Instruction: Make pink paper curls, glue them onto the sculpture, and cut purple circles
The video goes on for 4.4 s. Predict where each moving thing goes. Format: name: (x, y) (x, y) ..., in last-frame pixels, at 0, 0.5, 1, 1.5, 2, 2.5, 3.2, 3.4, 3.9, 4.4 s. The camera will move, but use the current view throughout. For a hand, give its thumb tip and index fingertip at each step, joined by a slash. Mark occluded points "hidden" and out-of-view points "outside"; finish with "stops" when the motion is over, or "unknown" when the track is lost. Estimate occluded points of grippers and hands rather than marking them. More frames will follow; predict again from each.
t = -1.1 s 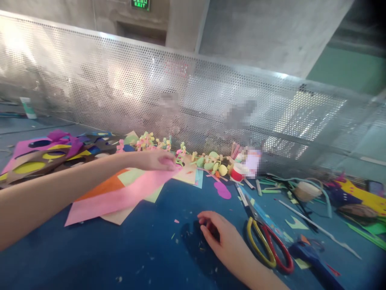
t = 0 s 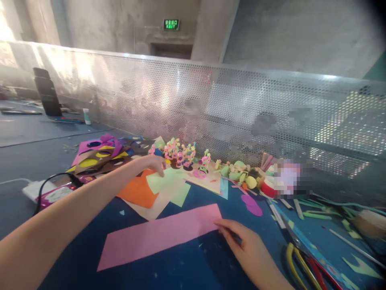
long pink paper strip: (160, 235) (152, 208) (152, 191) (152, 175) stops
light green paper sheet: (165, 181) (191, 165) (222, 174) (220, 184) (216, 189) stops
left hand: (165, 177)/(166, 171) (191, 158)/(193, 158) (220, 168)/(220, 165) (212, 182)/(212, 176) (216, 195)/(218, 191) (216, 195)/(218, 188) (218, 205)/(220, 200) stops
right hand: (222, 227)/(213, 222) (190, 182)/(189, 183) unknown

